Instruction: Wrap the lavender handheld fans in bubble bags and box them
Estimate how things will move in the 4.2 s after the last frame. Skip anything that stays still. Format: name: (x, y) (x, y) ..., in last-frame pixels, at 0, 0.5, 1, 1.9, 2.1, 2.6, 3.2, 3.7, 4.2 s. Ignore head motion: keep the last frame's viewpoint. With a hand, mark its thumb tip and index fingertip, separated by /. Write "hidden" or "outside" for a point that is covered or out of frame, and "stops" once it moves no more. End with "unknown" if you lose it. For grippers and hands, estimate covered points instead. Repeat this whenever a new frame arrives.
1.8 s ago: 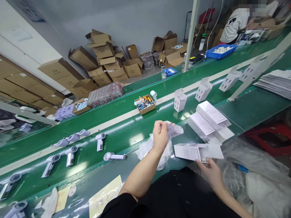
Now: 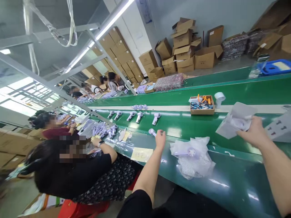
lavender handheld fan: (155, 134) (168, 134) (222, 172) (238, 194) (240, 206) (233, 209) (234, 210) (255, 207) (209, 159)
clear bubble bag: hidden hidden (194, 143) (208, 159) (200, 165) (220, 169) (232, 205) (253, 207) (210, 160)
white product box: (235, 121) (242, 116) stops
white product box: outside outside outside outside outside outside outside outside (259, 195)
left hand: (169, 133)/(168, 134) (171, 137)/(174, 141) (189, 130)/(189, 129) (214, 165)/(213, 165) (220, 177)/(220, 176) (209, 180)/(213, 179) (222, 203)/(225, 199) (237, 203)/(251, 201) (200, 148)/(197, 146)
right hand: (235, 130)/(241, 120) (216, 129)/(218, 127) (223, 166)/(223, 164) (237, 190)/(231, 182) (242, 204)/(230, 186) (225, 191)/(231, 193) (245, 213)/outside outside (266, 214)/outside

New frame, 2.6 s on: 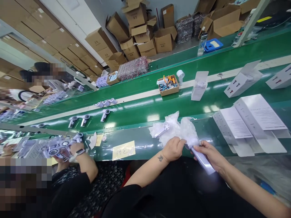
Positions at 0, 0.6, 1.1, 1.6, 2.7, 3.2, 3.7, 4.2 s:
lavender handheld fan: (200, 156) (201, 156) (214, 147) (181, 129) hidden (179, 89) hidden hidden
lavender handheld fan: (162, 130) (162, 130) (162, 130) hidden hidden (161, 128) (192, 136) (181, 155)
clear bubble bag: (189, 133) (199, 154) (210, 148) (181, 129) hidden (181, 92) hidden hidden
white product box: (232, 130) (232, 130) (232, 130) (212, 139) hidden (182, 95) (191, 92) (191, 92)
left hand: (183, 145)/(186, 142) (194, 156)/(195, 152) (202, 151)/(209, 145) (171, 122)/(169, 122) (177, 134)/(177, 130) (161, 132)/(160, 131) (170, 139)/(171, 138) (171, 137)/(173, 137)
right hand: (194, 147)/(198, 146) (207, 155)/(213, 160) (223, 147)/(225, 149) (217, 148)/(225, 149) unknown

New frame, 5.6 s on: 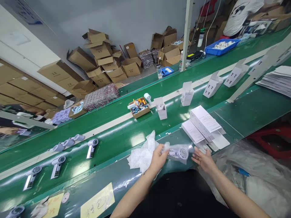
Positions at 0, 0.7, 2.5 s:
lavender handheld fan: (176, 153) (160, 146) hidden
clear bubble bag: (176, 153) (159, 147) hidden
white product box: (195, 134) (172, 151) (162, 104)
left hand: (170, 150)/(169, 150) (150, 144)/(148, 144) (141, 177)/(137, 166)
right hand: (192, 146)/(197, 146) (170, 158)/(172, 150) (151, 155)/(150, 149)

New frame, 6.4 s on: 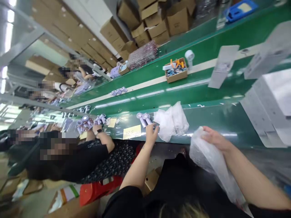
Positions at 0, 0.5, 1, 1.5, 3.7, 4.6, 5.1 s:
lavender handheld fan: (148, 120) (148, 120) (146, 121) (217, 117) (200, 115) (202, 114) (202, 114)
lavender handheld fan: (141, 119) (141, 119) (141, 119) (141, 119) hidden (203, 138) (207, 139)
clear bubble bag: hidden hidden hidden (185, 119) (200, 115) (202, 114) (202, 114)
clear bubble bag: hidden hidden hidden hidden (181, 120) (183, 116) (189, 117)
bunch of bubble bags: (211, 162) (176, 120) (176, 118) stops
left hand: (159, 126)/(158, 122) (173, 135)/(172, 128) (150, 123)/(151, 127) (192, 132)/(191, 131) unknown
right hand: (200, 136)/(197, 131) (177, 122)/(179, 114) (174, 121)/(177, 115) (212, 112)/(213, 113) (195, 117)/(201, 114) (192, 131)/(194, 130) (197, 130)/(201, 131)

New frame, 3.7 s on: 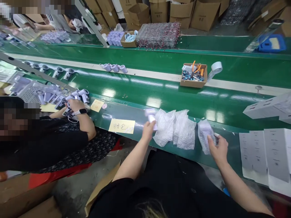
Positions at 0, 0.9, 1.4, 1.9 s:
lavender handheld fan: hidden (206, 161) (211, 165) (230, 179)
clear bubble bag: (186, 134) (196, 135) (204, 140) (203, 162)
right hand: (204, 137)/(209, 135) (203, 155)/(202, 152) (208, 156)/(210, 157) unknown

